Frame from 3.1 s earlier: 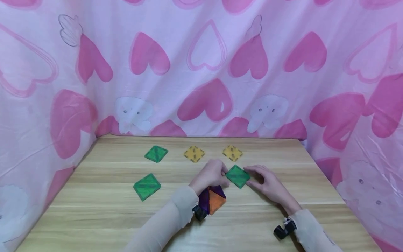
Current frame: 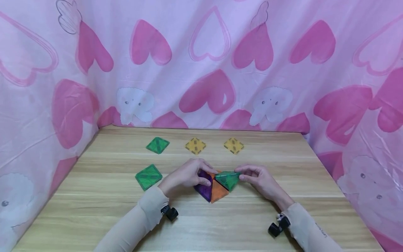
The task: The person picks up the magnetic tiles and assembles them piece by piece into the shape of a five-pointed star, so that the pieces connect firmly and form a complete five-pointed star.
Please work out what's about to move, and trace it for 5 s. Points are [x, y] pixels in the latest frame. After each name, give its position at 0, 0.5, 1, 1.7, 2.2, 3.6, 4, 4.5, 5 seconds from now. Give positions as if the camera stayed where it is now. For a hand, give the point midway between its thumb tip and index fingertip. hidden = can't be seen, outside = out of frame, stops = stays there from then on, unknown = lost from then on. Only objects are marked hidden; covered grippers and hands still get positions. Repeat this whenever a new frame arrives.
yellow magnetic tile pair: [234, 145] [234, 145] [234, 145] [233, 148] [226, 155] [225, 158] stops
left hand: [216, 179] [214, 179] [213, 179] [211, 180] [216, 160] [219, 155] [220, 153] [213, 160] [209, 181]
right hand: [238, 176] [244, 160] [246, 147] [237, 156] [234, 157] [233, 155] stops

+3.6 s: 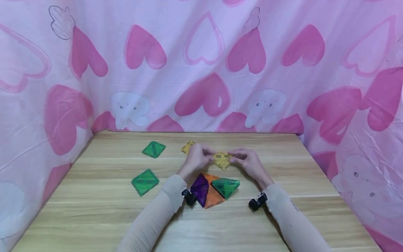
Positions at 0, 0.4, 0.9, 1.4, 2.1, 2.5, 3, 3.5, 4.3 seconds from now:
purple and orange magnetic tile pentagon: [208, 191] [208, 191] [208, 191] [208, 191] [208, 180] stops
yellow magnetic tile pair: [222, 160] [222, 160] [222, 161] [223, 163] [222, 168] stops
yellow magnetic tile pair: [188, 148] [188, 148] [188, 148] [188, 148] [188, 148] [188, 148] [188, 148] [195, 149] [211, 154]
left hand: [216, 158] [216, 156] [210, 163] [207, 184] [206, 175] [207, 176] [201, 165] [195, 155] [205, 158]
right hand: [230, 158] [231, 156] [232, 156] [232, 156] [229, 161] [229, 163] [229, 158] [232, 147] [224, 153]

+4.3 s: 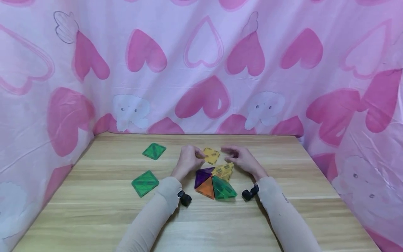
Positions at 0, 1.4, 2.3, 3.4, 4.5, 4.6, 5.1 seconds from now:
purple and orange magnetic tile pentagon: [205, 183] [205, 183] [205, 183] [209, 179] [218, 176] stops
green magnetic tile pair: [223, 188] [223, 188] [223, 188] [226, 181] [230, 166] [230, 166] [232, 170]
yellow magnetic tile pair: [224, 172] [224, 172] [224, 172] [218, 163] [214, 156] stops
yellow magnetic tile pair: [210, 155] [214, 156] [213, 157] [199, 155] [202, 167] stops
left hand: [205, 160] [208, 154] [205, 155] [191, 152] [195, 163] stops
right hand: [224, 155] [224, 154] [242, 155] [237, 178] [239, 158] stops

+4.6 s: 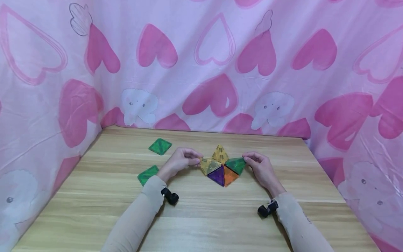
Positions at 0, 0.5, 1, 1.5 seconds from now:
green magnetic tile pair: [236, 165] [237, 169] [238, 175] [239, 174]
yellow magnetic tile pair: [220, 155] [222, 156] [227, 159] [237, 160]
yellow magnetic tile pair: [209, 165] [208, 165] [210, 161] [220, 153]
left hand: [201, 160] [202, 159] [203, 157] [209, 157]

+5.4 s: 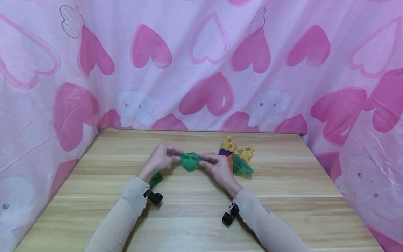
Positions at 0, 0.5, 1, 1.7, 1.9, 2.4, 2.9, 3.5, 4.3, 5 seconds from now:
purple and orange magnetic tile pentagon: [228, 159] [228, 159] [228, 159] [228, 159] [226, 161] [210, 167] [206, 169] [209, 166] [215, 157] [215, 157]
green magnetic tile pair: [242, 165] [242, 165] [242, 165] [242, 165] [242, 166] [225, 172] [220, 173] [223, 170] [227, 163] [227, 164]
yellow magnetic tile pair: [245, 153] [245, 153] [245, 153] [245, 153] [243, 154] [225, 158] [223, 160] [225, 158] [233, 154] [236, 154]
yellow magnetic tile pair: [229, 144] [229, 144] [229, 144] [229, 144] [229, 144] [211, 149] [209, 150] [211, 148] [222, 141] [223, 141]
green magnetic tile pair: [190, 162] [191, 160] [190, 160] [189, 159] [190, 159] [196, 160] [198, 161] [200, 159] [209, 147] [209, 147]
green magnetic tile pair: [156, 179] [156, 179] [156, 179] [156, 179] [156, 179] [156, 179] [156, 179] [156, 179] [156, 179] [146, 185]
left hand: [181, 156] [181, 154] [181, 154] [180, 154] [181, 153] [187, 155] [188, 154] [187, 155] [179, 154] [149, 177]
right hand: [199, 160] [199, 160] [219, 134] [252, 143] [247, 146] [229, 153] [226, 155] [231, 152] [239, 146] [238, 146]

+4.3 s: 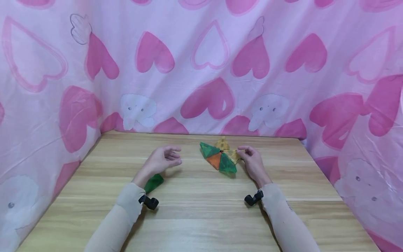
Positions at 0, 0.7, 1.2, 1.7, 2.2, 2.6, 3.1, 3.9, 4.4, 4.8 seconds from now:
green magnetic tile pair: [154, 183] [150, 182] [171, 173] [176, 171] [176, 171] [178, 173] [182, 173] [184, 172] [185, 169] [185, 168]
left hand: [180, 156] [150, 179] [170, 172] [174, 171] [175, 173] [177, 174] [179, 175] [180, 169] [178, 164] [178, 164]
right hand: [239, 149] [238, 150] [239, 150] [245, 139] [212, 145] [190, 168] [189, 173] [193, 167] [194, 167] [197, 156]

